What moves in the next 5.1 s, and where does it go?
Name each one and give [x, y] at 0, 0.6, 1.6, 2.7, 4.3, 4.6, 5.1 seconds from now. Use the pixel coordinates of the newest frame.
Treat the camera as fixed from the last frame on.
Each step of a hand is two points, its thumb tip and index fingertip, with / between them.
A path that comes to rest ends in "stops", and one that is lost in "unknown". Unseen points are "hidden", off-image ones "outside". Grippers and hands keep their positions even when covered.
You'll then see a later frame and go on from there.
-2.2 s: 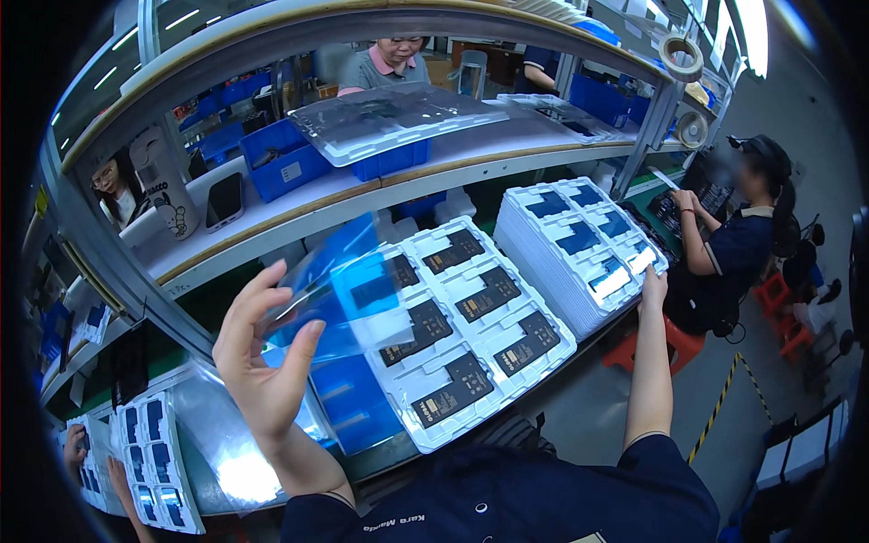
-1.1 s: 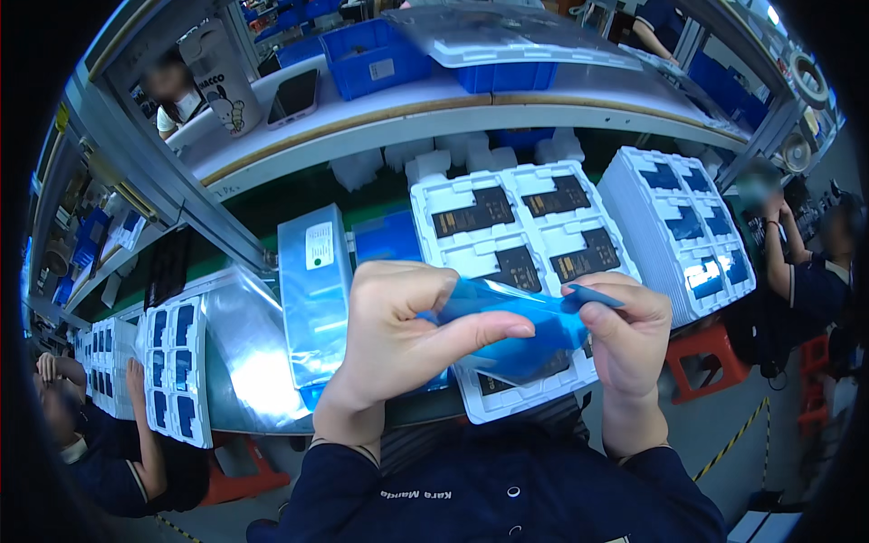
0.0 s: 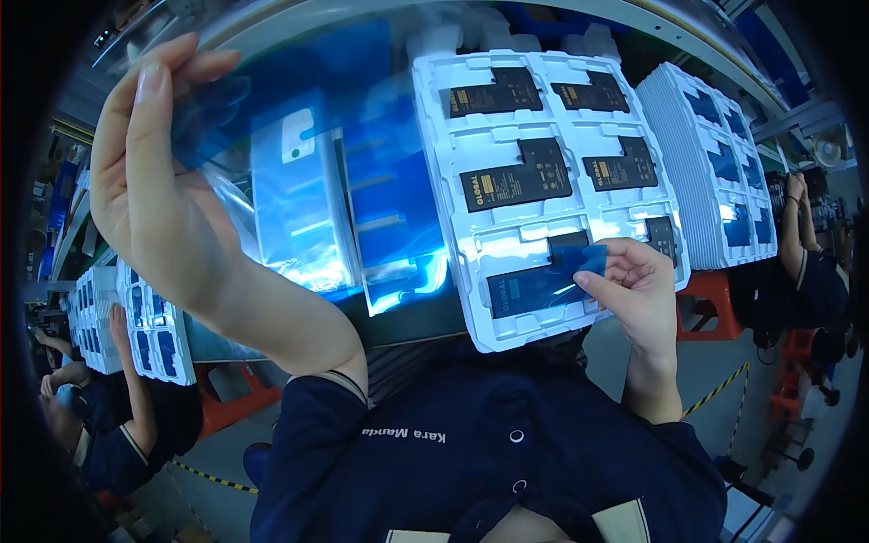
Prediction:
clear plastic backing sheet: [292, 102] [387, 98] [556, 257] [236, 282] [223, 263] stops
blue protective film piece: hidden hidden [577, 254] [584, 208] hidden [643, 255] [634, 260]
left hand: [146, 88]/[184, 38] [167, 78]/[205, 33] [563, 205]/[592, 157] [223, 224]/[216, 225] [600, 326]/[599, 249] [602, 328]/[612, 269] [507, 314]/[505, 282]
right hand: [583, 277]/[584, 251] [579, 277]/[580, 252] [632, 257]/[612, 227] [627, 251]/[624, 223] unknown

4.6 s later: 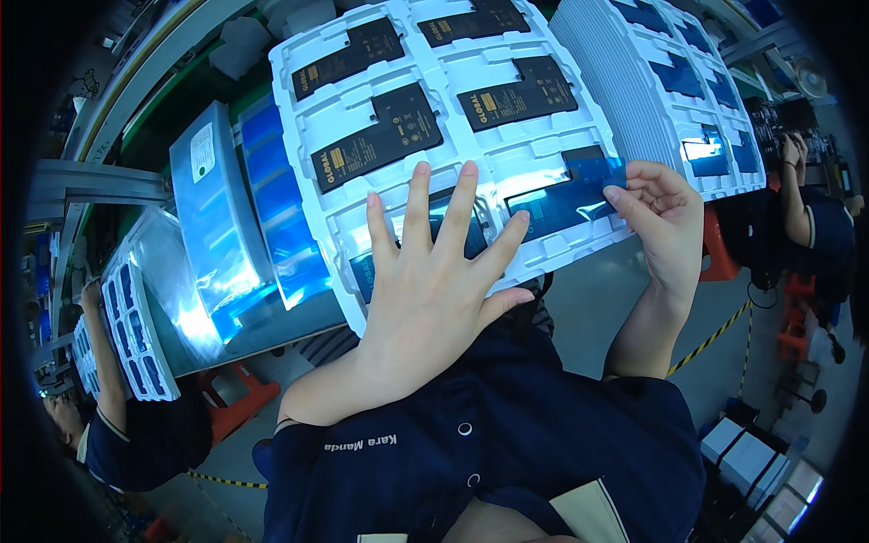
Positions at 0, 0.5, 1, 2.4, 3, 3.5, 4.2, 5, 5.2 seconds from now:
clear backing sheet with blue films: [281, 206] [281, 206] [281, 206] [289, 112] [231, 177] [230, 166] [236, 158] [236, 152] [242, 144]
blue protective film piece: [565, 200] [539, 211] stops
blue protective film piece: hidden hidden hidden [259, 86] [370, 96] [370, 143] stops
left hand: [520, 298]/[520, 224] [375, 300]/[361, 267] [325, 262]/[289, 240] [204, 145]/[201, 158] [163, 135]/[163, 133] [156, 136]/[153, 113] [162, 135]/[160, 115] [156, 135]/[148, 106] [156, 143]/[144, 107]
right hand: [612, 192]/[618, 167] [598, 185]/[610, 157] [585, 164]/[589, 151] [341, 97]/[338, 100] [439, 79]/[432, 61] [425, 118]/[418, 89] [427, 124]/[421, 97] stops

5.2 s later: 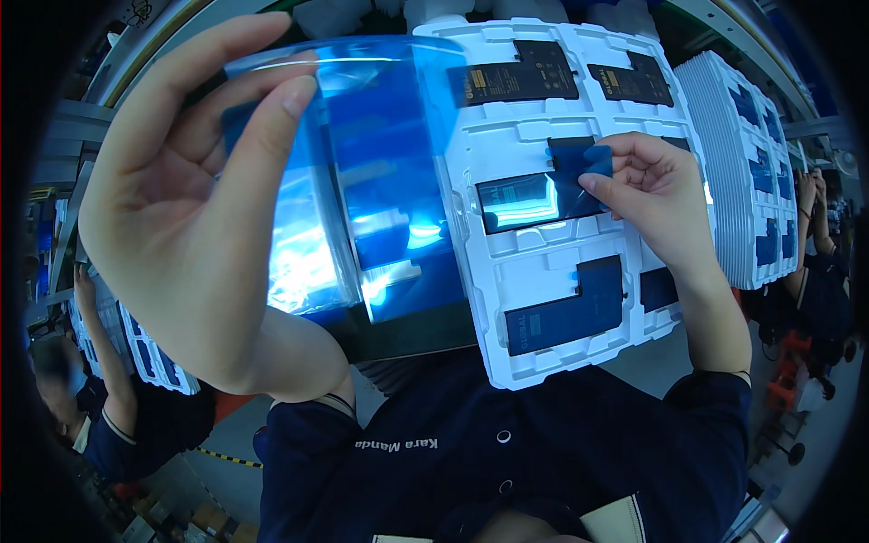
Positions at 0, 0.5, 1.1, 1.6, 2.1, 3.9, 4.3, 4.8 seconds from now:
clear backing sheet with blue films: [350, 129] [492, 161] [526, 203] [553, 178] [580, 200] [443, 146] [446, 144] [598, 168]
blue protective film piece: hidden hidden hidden [603, 233] [608, 254] [656, 177] [653, 176] [645, 185]
left hand: [269, 104]/[260, 37] [403, 188]/[425, 92] [523, 246]/[570, 185] [544, 276]/[544, 241] [577, 326]/[548, 235] [259, 99]/[348, 85] [268, 95]/[347, 79] [442, 197]/[486, 148]
right hand: [590, 183]/[587, 154] [606, 183]/[614, 103] [607, 280]/[589, 203] [638, 264]/[640, 227] [682, 274]/[687, 243] [686, 176]/[688, 148] [680, 176]/[683, 148] [684, 196]/[733, 111]

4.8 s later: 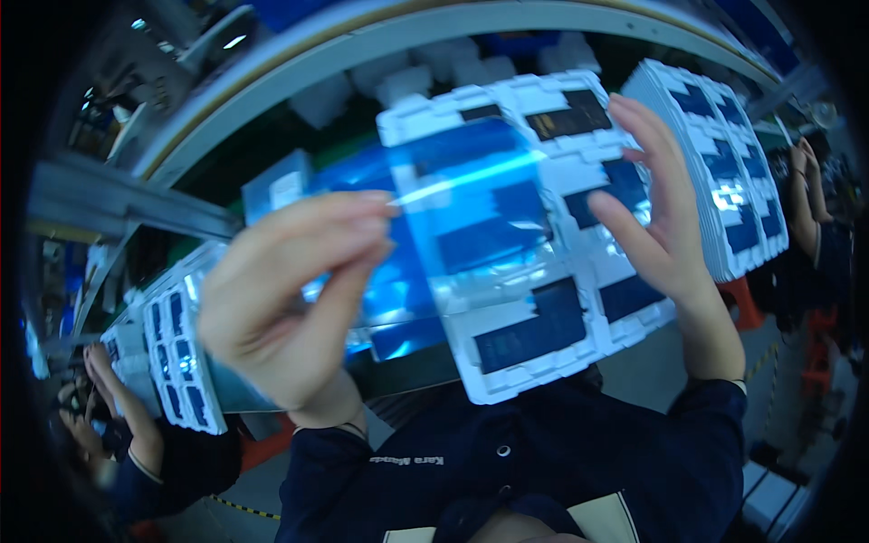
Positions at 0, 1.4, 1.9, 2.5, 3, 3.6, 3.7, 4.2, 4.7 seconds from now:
clear backing sheet with blue films: [455, 210] [375, 282] [391, 269] [400, 263] [428, 210] [425, 158] [425, 168] [432, 187] [380, 226]
blue protective film piece: hidden [461, 112] [465, 143] [459, 143] stops
blue protective film piece: hidden hidden hidden hidden hidden hidden hidden [449, 143] [553, 93]
left hand: [366, 250]/[365, 220] [388, 237]/[383, 225] [401, 239]/[400, 225] [412, 232]/[404, 221] [370, 171]/[375, 164] [409, 164]/[395, 134] [411, 168]/[392, 140] [420, 174]/[392, 191] [329, 168]/[329, 156]
right hand: [601, 206]/[620, 113] [503, 101]/[501, 98] [494, 130]/[495, 112] [494, 130]/[496, 113] [474, 146]/[479, 82] [516, 113]/[474, 95] [498, 128]/[470, 113] [503, 128]/[495, 104] [589, 82]/[585, 60]

